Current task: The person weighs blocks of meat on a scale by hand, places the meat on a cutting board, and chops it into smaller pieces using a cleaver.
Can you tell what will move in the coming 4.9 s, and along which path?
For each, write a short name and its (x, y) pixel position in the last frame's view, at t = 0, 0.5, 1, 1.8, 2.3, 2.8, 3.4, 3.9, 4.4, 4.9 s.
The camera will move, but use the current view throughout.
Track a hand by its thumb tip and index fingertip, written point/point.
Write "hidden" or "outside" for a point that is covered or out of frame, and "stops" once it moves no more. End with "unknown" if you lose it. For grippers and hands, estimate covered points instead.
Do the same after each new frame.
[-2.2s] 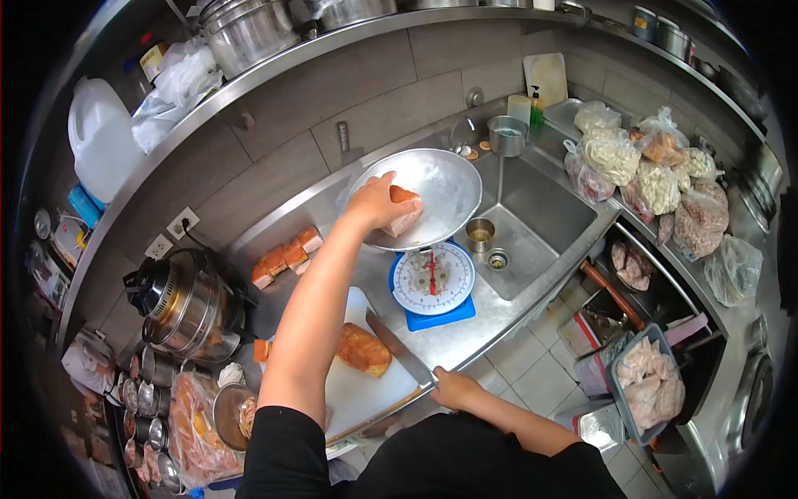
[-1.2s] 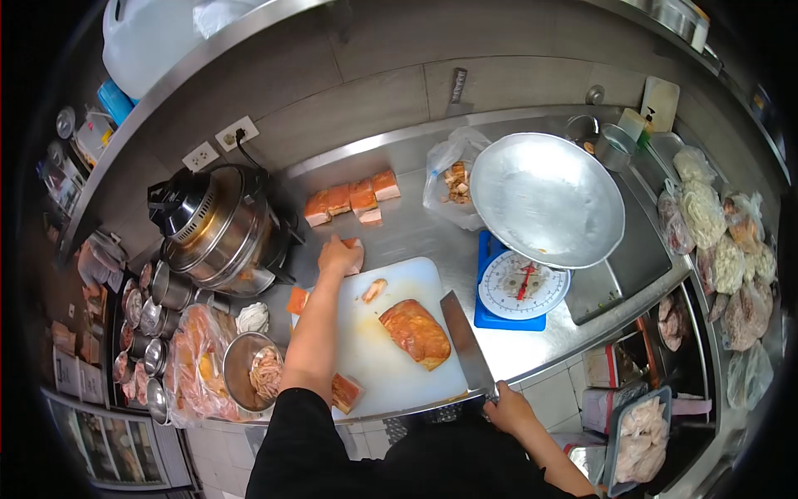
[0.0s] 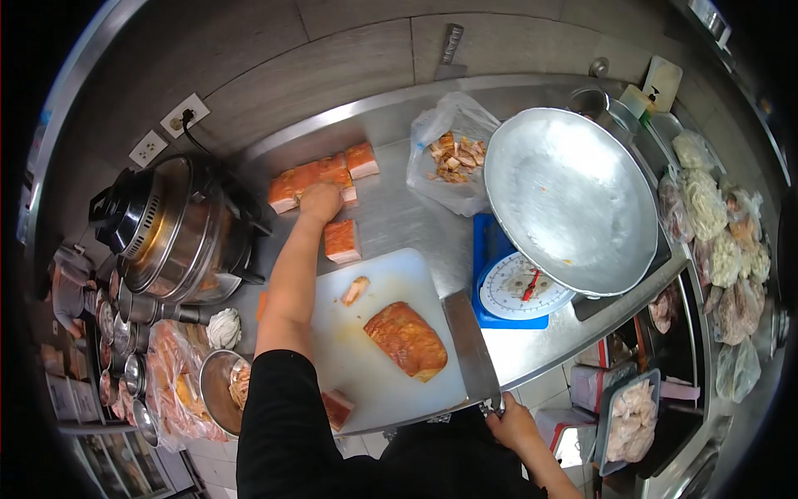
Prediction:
steel cleaver: (472, 352) (474, 351) (474, 350) (362, 331) (345, 283) (338, 266) (373, 286) (452, 348) (455, 348) (454, 360)
pork belly block with orange skin: (342, 241) (342, 241) (342, 241) (342, 241) (342, 220) (338, 204) stops
pork belly block with browned skin: (335, 409) (335, 409) (335, 409) (335, 409) (335, 409) (335, 409) (335, 409) (335, 409) (354, 394) (371, 386)
left hand: (342, 197)/(341, 185) (347, 196)/(348, 184) (340, 190)/(345, 180) (347, 182)/(338, 192) (341, 189)/(338, 193) (330, 191)/(324, 188) (314, 191)/(296, 181) (284, 395)/(273, 375) (344, 399)/(331, 389) (351, 388)/(336, 377)

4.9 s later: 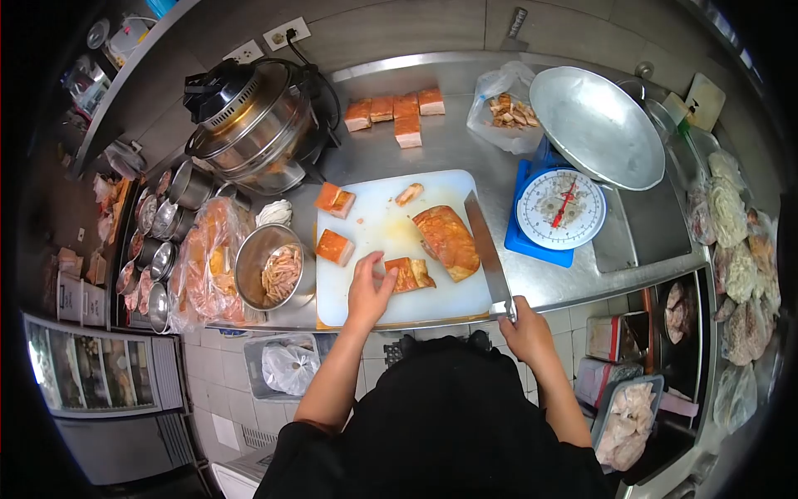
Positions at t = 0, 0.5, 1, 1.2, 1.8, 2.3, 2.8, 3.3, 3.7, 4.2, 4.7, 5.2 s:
steel cleaver: (489, 253) (433, 283) (420, 268) (405, 255) (494, 252) (499, 253) (456, 243) (459, 244) (460, 244) (475, 258) (498, 257) (517, 262)
small browned pork trimming: hidden hidden (423, 259) (423, 259) (427, 251) (422, 198) stops
left hand: (390, 267)/(378, 256) (406, 266)/(403, 260) (406, 266)/(404, 259) (406, 267)/(404, 260) (424, 253)/(409, 241) (406, 182)/(390, 181) (409, 297)/(404, 291) (389, 303)/(383, 298) (383, 304)/(378, 296) (436, 250)/(428, 236) (415, 172)/(412, 173) (452, 94)/(445, 87)
right hand: (501, 318)/(511, 306) (474, 344)/(483, 328) (465, 322)/(466, 306) (446, 303)/(447, 291) (503, 312)/(512, 302) (504, 316)/(511, 306) (478, 312)/(485, 301) (477, 310)/(483, 300) (480, 309)/(486, 300) (484, 320)/(488, 314) (499, 319)/(503, 313) (514, 329)/(519, 323)

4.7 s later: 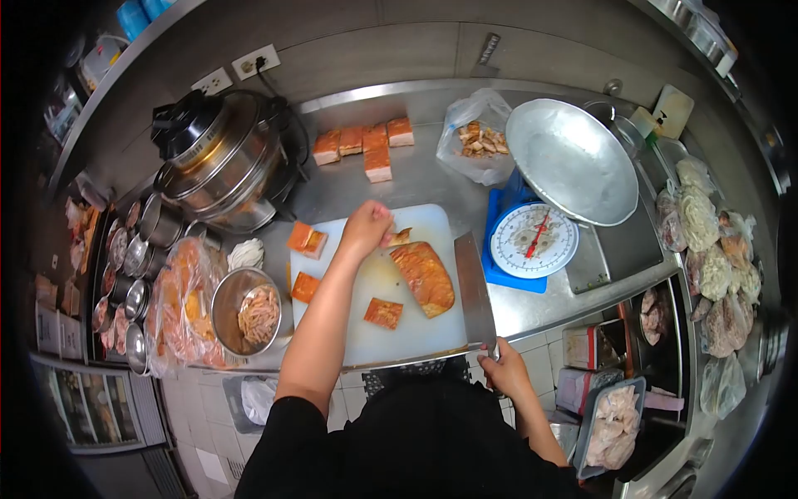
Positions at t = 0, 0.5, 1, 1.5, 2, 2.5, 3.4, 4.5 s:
steel cleaver: (475, 293) (494, 297) (424, 281) (429, 317) (417, 318) (413, 310) stops
pork belly block with browned skin: (384, 313) (384, 313) (384, 313) (384, 313) (386, 313) (372, 309) (371, 296) (372, 299)
square pork belly block with orange skin: (305, 288) (309, 288) (313, 287) (355, 335) (352, 324) hidden hidden hidden
left hand: (389, 213)/(386, 214) (426, 132)/(418, 124) (314, 293)/(319, 277) (354, 355)/(339, 313) (389, 327)/(361, 293) (381, 331)/(356, 295) (368, 314)/(365, 280) (372, 316)/(364, 282)
right hand: (479, 353)/(482, 347) (495, 361)/(499, 354) (451, 347)/(455, 337) (459, 373)/(464, 358) (452, 373)/(460, 359) (444, 363)/(452, 348) stops

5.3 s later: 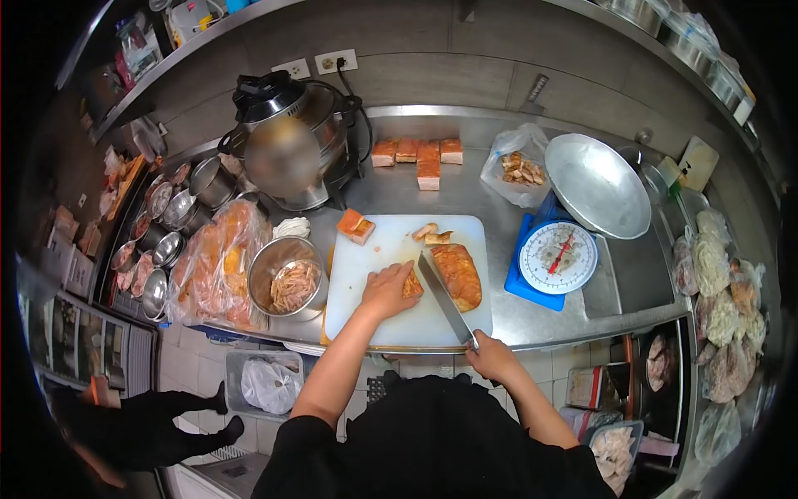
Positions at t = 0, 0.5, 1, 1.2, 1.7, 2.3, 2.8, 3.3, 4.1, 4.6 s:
steel cleaver: (446, 297) (452, 296) (452, 297) (453, 297) (452, 298) (447, 311) (442, 310) (432, 293) (429, 287) (475, 260)
pork belly block with browned skin: (410, 282) (385, 271) (389, 270) (400, 278) (420, 311) stops
left hand: (414, 297)/(410, 261) (393, 285)/(384, 253) (380, 264)/(388, 246) (389, 270)/(399, 256) (406, 288)/(399, 288) (420, 299)/(418, 293) (420, 297)/(416, 292) (420, 298)/(416, 292) (422, 299)/(418, 295) (437, 296)/(432, 283)
right hand: (469, 348)/(475, 341) (470, 347)/(477, 339) (471, 345)/(478, 336) (472, 348)/(478, 340) (470, 347)/(478, 339) (483, 359)/(488, 349) (480, 359)/(486, 349) (469, 338)/(473, 330) (457, 331)/(457, 322) (489, 319)/(494, 309)

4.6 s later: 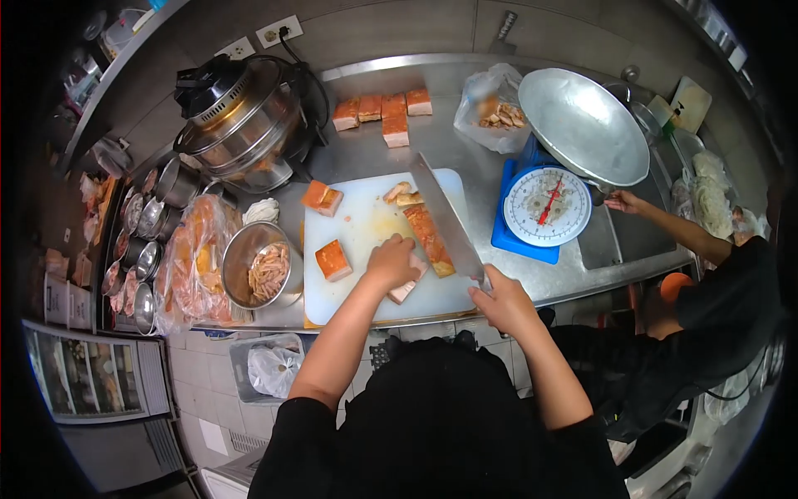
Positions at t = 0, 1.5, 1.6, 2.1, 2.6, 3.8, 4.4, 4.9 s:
steel cleaver: (449, 221) (430, 270) (433, 271) (433, 270) (431, 272) (437, 282) (431, 280) (430, 275)
pork belly block with browned skin: (404, 283) (404, 278) (406, 271) (375, 258) (358, 260) (576, 121) stops
square pork belly block with orange skin: (333, 261) (333, 261) (333, 261) (333, 261) (340, 275) hidden (372, 278) (353, 265)
thin pink pork slice: (418, 261) (382, 199) stops
left hand: (415, 262)/(408, 249) (397, 285)/(408, 265) (404, 271)/(411, 261) (377, 276)/(381, 263) (360, 288)/(336, 236) (593, 126)/(594, 106) (583, 123)/(589, 88) (365, 282)/(343, 246)
right hand: (471, 288)/(477, 274) (458, 323)/(464, 316) (459, 322)/(464, 317) (459, 323)/(464, 318) (455, 321)/(461, 315) (462, 323)/(465, 309) stops

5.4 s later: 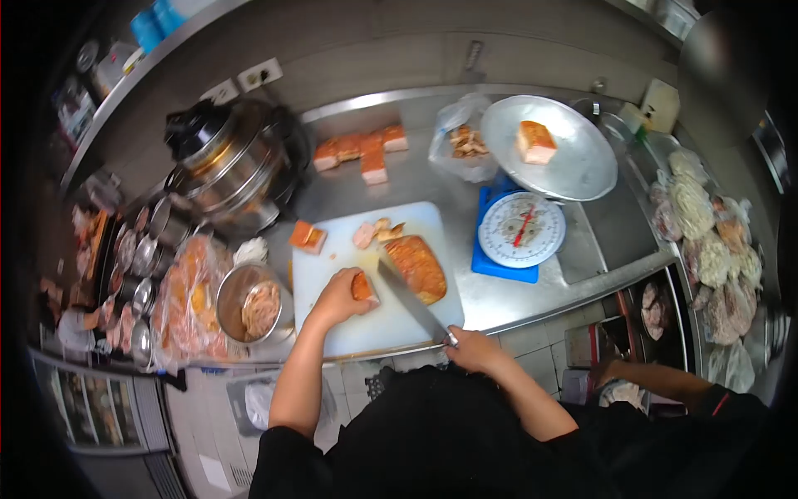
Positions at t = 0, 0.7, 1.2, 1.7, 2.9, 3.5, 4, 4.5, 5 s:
steel cleaver: (413, 301) (413, 303) (415, 310) (415, 310) (415, 311) (414, 307) (406, 301) (391, 306) (382, 314)
square pork belly block with orange skin: (363, 289) (525, 136) (533, 145) (533, 138) (534, 138) (370, 258) (365, 307) stops
left hand: (370, 301)/(361, 264) (524, 142)/(515, 119) (533, 154)/(527, 127) (535, 151)/(534, 114) (529, 155)/(533, 113) (375, 255)/(362, 242) (356, 296)/(348, 309) (362, 299)/(359, 290) (362, 299)/(358, 290)
right hand: (445, 346)/(449, 338) (448, 344)/(450, 332) (450, 344)/(450, 333) (451, 344)/(450, 333) (448, 345)/(448, 334) (448, 338)/(451, 335) (440, 344)/(448, 336) (425, 358)/(436, 345) (413, 367)/(424, 349)

